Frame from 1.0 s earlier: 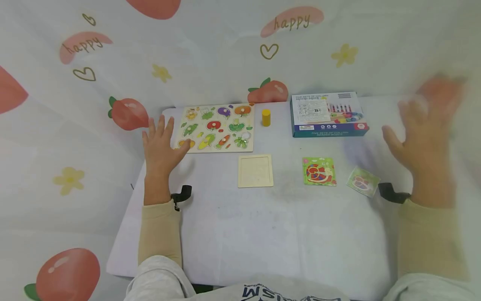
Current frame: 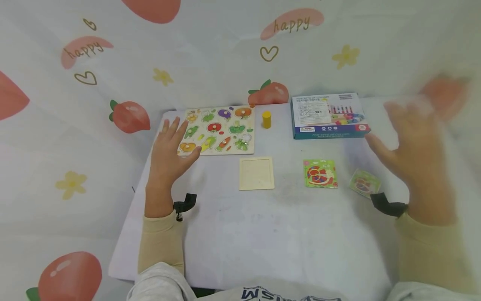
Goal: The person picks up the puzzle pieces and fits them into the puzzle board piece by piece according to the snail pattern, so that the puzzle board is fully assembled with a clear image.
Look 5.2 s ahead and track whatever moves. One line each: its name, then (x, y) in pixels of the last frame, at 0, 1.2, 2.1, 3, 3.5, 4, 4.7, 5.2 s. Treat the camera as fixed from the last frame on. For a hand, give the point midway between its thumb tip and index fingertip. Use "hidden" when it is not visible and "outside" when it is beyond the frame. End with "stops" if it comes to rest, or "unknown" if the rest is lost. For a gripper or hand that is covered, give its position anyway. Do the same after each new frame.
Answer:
green corner puzzle piece with pink flower: (309, 165) (309, 165) (309, 165) (308, 165) (307, 165) (308, 165) (320, 156) (335, 144)
left hand: (189, 135) (219, 152) (241, 174) stops
right hand: (380, 119) (318, 149) (307, 165) (308, 166) (308, 165) (309, 165) (321, 156) (339, 145)

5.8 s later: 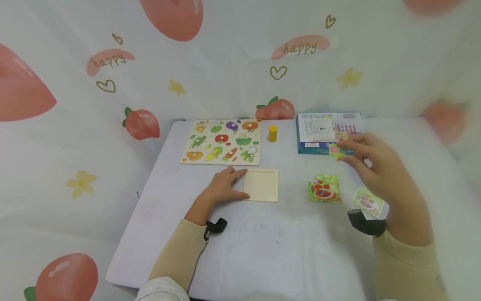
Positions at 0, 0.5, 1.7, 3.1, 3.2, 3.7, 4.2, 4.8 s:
green corner puzzle piece with pink flower: (336, 150) (317, 152) (260, 166) (252, 176) stops
right hand: (338, 152) (318, 154) (260, 166) (252, 178) (252, 177) (251, 176) (252, 176) (255, 169)

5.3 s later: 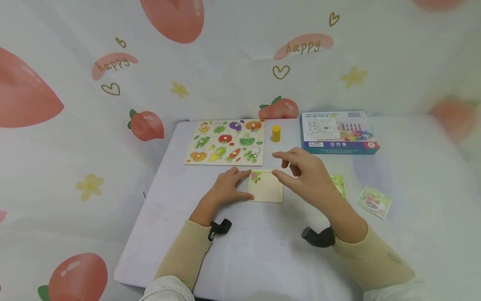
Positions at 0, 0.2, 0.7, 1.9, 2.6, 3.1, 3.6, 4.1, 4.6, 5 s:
right hand: (271, 165) (280, 164) (311, 160) (359, 161) (348, 163) (340, 168) (328, 178) stops

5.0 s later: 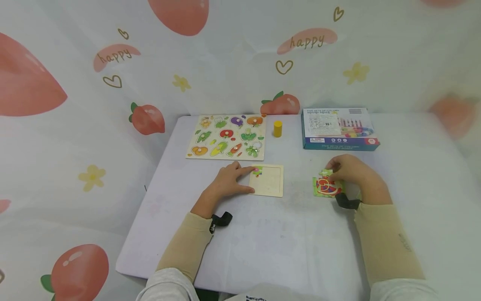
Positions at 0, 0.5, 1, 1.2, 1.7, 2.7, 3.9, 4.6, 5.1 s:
green edge puzzle piece with red tab: (327, 173) (327, 174) (329, 171) (333, 168) (339, 158) (345, 155) (287, 155) (268, 158) (265, 166)
right hand: (326, 176) (327, 177) (327, 175) (329, 170) (339, 161) (347, 157) (288, 158) (267, 160) (265, 168)

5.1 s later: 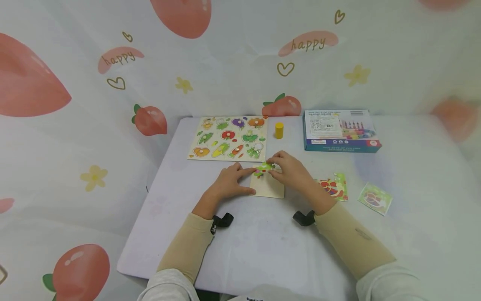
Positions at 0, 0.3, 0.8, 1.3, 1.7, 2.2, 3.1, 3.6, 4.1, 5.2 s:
right hand: (266, 169) (267, 172) (267, 174) (266, 178) (269, 167) (278, 161) (318, 150) (339, 144) (351, 148) (342, 174)

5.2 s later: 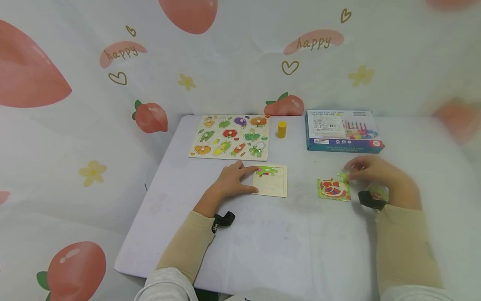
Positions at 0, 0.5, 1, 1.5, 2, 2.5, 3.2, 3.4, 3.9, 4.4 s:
light green corner puzzle piece: (343, 177) (343, 178) (341, 177) (341, 178) (340, 175) (344, 171) (351, 154) (352, 152) (344, 144) (320, 143)
right hand: (346, 174) (345, 179) (345, 180) (345, 181) (343, 179) (347, 173) (355, 156) (356, 154) (350, 146) (324, 143)

